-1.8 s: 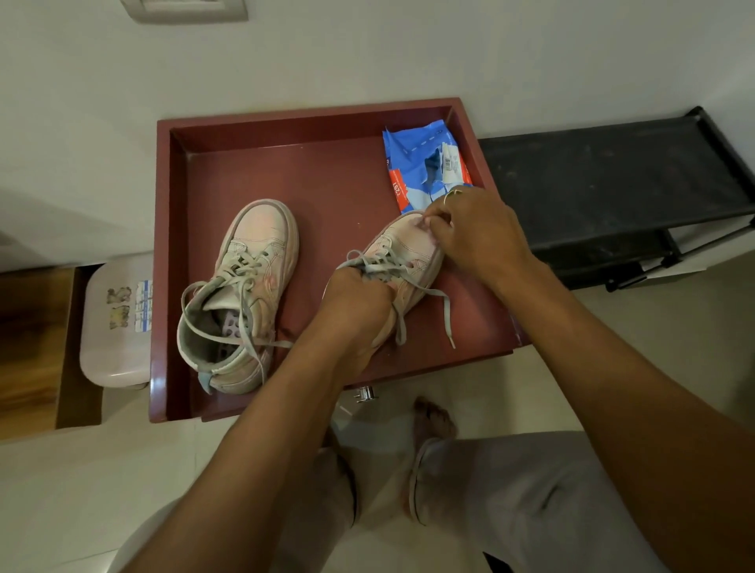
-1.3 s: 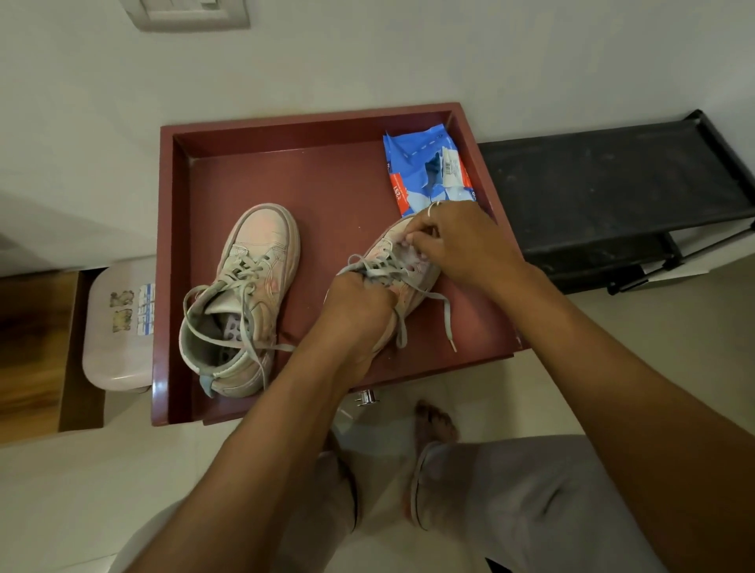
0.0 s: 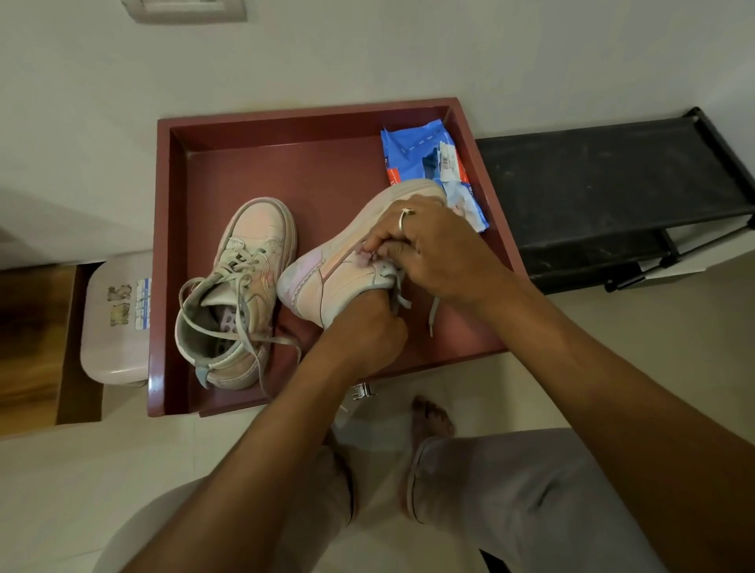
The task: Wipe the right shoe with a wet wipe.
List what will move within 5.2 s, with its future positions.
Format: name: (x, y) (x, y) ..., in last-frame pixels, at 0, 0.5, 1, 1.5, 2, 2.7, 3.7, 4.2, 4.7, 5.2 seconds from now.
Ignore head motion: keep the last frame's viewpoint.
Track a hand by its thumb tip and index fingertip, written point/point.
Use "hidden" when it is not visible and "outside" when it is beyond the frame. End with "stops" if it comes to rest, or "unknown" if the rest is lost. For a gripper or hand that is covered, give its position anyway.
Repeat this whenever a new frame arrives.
pink high-top sneaker: (353, 260) (352, 257) (342, 277) (352, 276) (363, 270) (369, 263) (364, 260) (365, 265) (353, 275) (358, 273)
small crumpled wet wipe: (363, 254) (380, 228) (342, 281) (360, 264) (386, 243) (449, 222) (396, 231) (388, 236) (347, 250) (362, 244)
left hand: (396, 315)/(394, 270) (392, 317)/(390, 272) (399, 322)/(392, 317) (395, 338)/(391, 316) (391, 341)/(389, 295) (398, 329)/(387, 272) (392, 325)/(390, 259) (390, 334)/(384, 281) (400, 335)/(393, 335) (395, 341)/(393, 307)
right hand: (382, 245)/(365, 246) (397, 219)/(385, 216) (360, 271)/(339, 277) (376, 259)/(361, 257) (394, 241)/(384, 233) (457, 212)/(447, 200) (413, 241)/(403, 223) (401, 237)/(392, 224) (359, 243)/(339, 245) (380, 240)/(363, 241)

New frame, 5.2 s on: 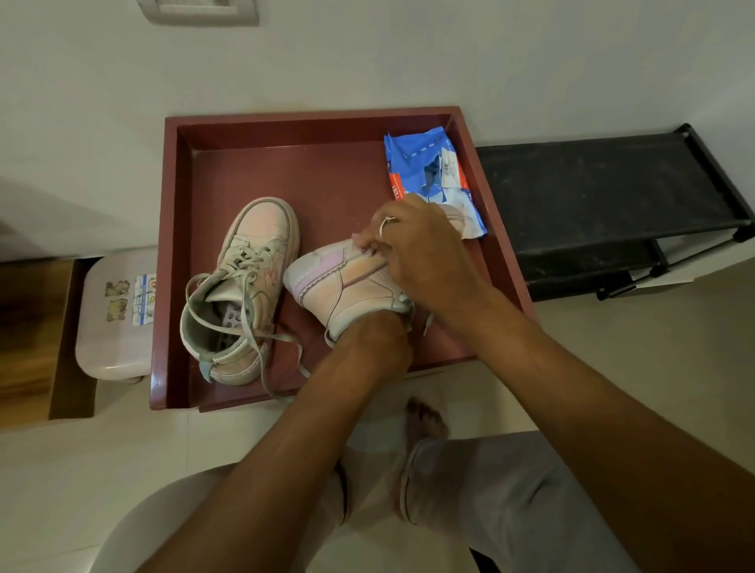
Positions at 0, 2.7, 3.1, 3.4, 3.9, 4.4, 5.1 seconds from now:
pink high-top sneaker: (360, 274) hidden hidden (366, 256) (386, 245) (372, 234) (377, 245)
small crumpled wet wipe: (365, 246) hidden hidden (450, 213) (448, 211) (423, 206) (377, 231)

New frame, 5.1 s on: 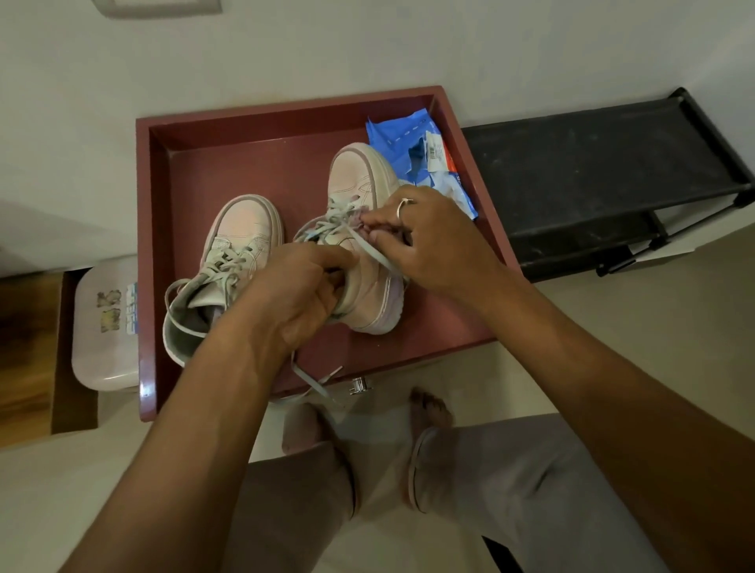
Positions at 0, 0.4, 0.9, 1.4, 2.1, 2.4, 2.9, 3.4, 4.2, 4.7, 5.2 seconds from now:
pink high-top sneaker: (361, 236) (348, 232) (340, 223) (338, 226) (348, 239) (348, 242) (347, 239) (344, 242) (350, 242) stops
small crumpled wet wipe: (360, 222) (345, 236) (326, 253) (318, 250) (340, 221) (332, 222) (359, 234) (346, 231) (336, 221) (343, 226) (341, 211)
left hand: (353, 261)/(370, 245) (318, 251)/(341, 251) (264, 189)/(363, 226) (302, 236)/(339, 243) (290, 211)/(361, 231) (287, 213)/(353, 232) (339, 255)/(352, 251) (329, 252)/(348, 242) (330, 238)/(349, 227) stops
right hand: (368, 228)/(360, 213) (342, 265)/(336, 259) (333, 251)/(323, 244) (328, 254)/(322, 247) (343, 218)/(341, 215) (335, 217)/(329, 214) (360, 233)/(363, 231) (353, 231)/(354, 229) (338, 215)/(335, 215) (343, 220)/(343, 222) (343, 209)/(340, 215)

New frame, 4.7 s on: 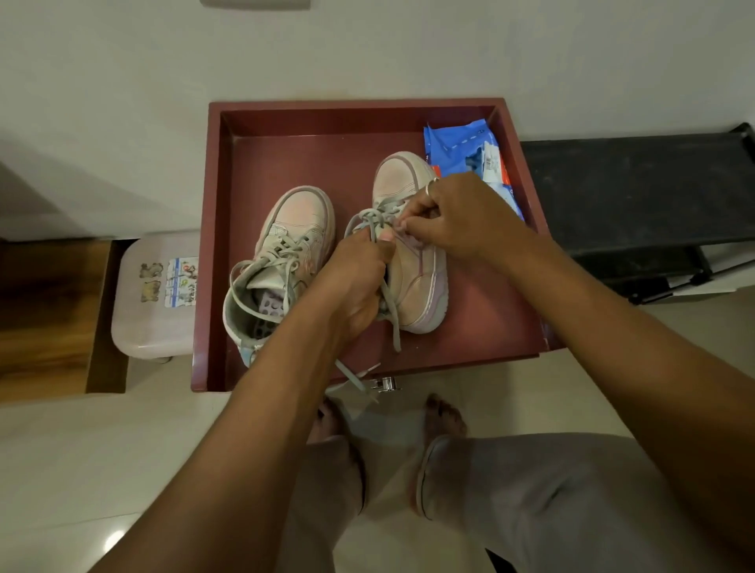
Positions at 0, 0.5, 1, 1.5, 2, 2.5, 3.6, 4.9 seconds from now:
small crumpled wet wipe: (401, 227) (400, 213) (403, 196) (414, 219) (392, 184) (381, 188) (383, 182) (390, 178)
right hand: (402, 221)/(400, 223) (403, 211)/(398, 216) (409, 187)/(405, 195) (420, 211)/(418, 212) (401, 169)/(407, 175) (380, 176)/(391, 173) (378, 172)/(389, 169) (399, 168)/(415, 167)

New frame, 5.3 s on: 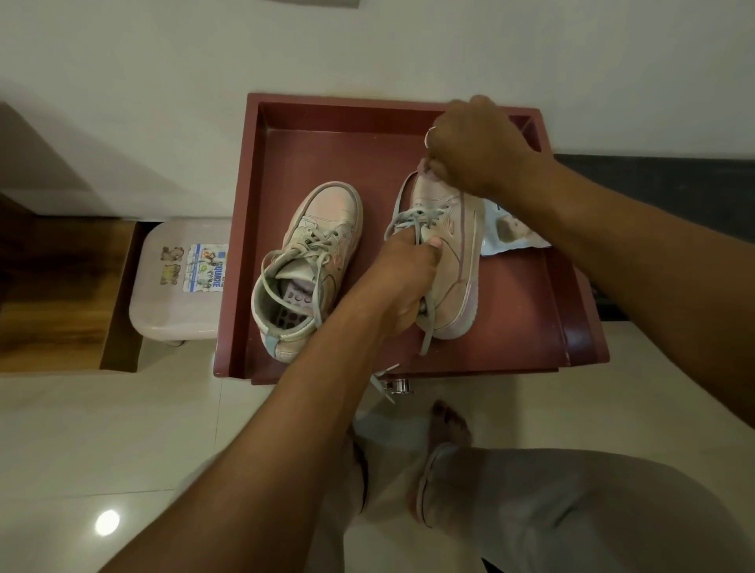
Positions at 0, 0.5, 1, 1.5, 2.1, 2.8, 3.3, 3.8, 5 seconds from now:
small crumpled wet wipe: (425, 169) (437, 183) (430, 203) (431, 202) (458, 208) (469, 258) (451, 253) (450, 223) (452, 283)
left hand: (435, 238)/(445, 231) (437, 238)/(446, 234) (434, 240)/(442, 231) (435, 240)/(443, 231) (427, 239)/(438, 230) (419, 244)/(435, 232) (419, 245)/(435, 232) (423, 242)/(436, 232) (436, 236)/(449, 250)
right hand: (438, 157)/(457, 160) (446, 173)/(452, 173) (433, 202)/(435, 201) (440, 197)/(441, 203) (464, 206)/(459, 206) (469, 252)/(465, 256) (461, 254)/(449, 241) (464, 216)/(451, 214) (464, 283)/(448, 273)

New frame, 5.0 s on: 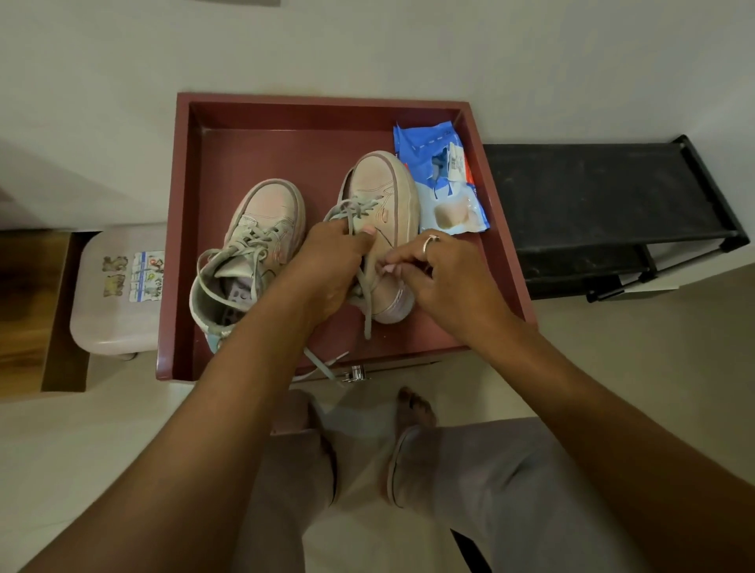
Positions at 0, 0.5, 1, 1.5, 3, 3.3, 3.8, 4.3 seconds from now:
pink high-top sneaker: (380, 234) (382, 235) (389, 228) (390, 221) (390, 232) (393, 230) (391, 236) (390, 225)
small crumpled wet wipe: (388, 269) (391, 267) (410, 246) (401, 237) (385, 216) (393, 261) (398, 223) (407, 241)
left hand: (370, 226)/(381, 238) (357, 302)/(362, 293) (397, 249)/(376, 281) (393, 235)/(388, 268) (391, 252)/(373, 282) (391, 259)/(382, 293) (391, 262)/(377, 293) (388, 241)/(387, 282)
right hand: (399, 268)/(384, 261) (396, 265)/(389, 254) (417, 252)/(412, 233) (409, 236)/(406, 231) (396, 219)/(385, 216) (401, 269)/(396, 262) (397, 216)/(394, 220) (412, 244)/(410, 239)

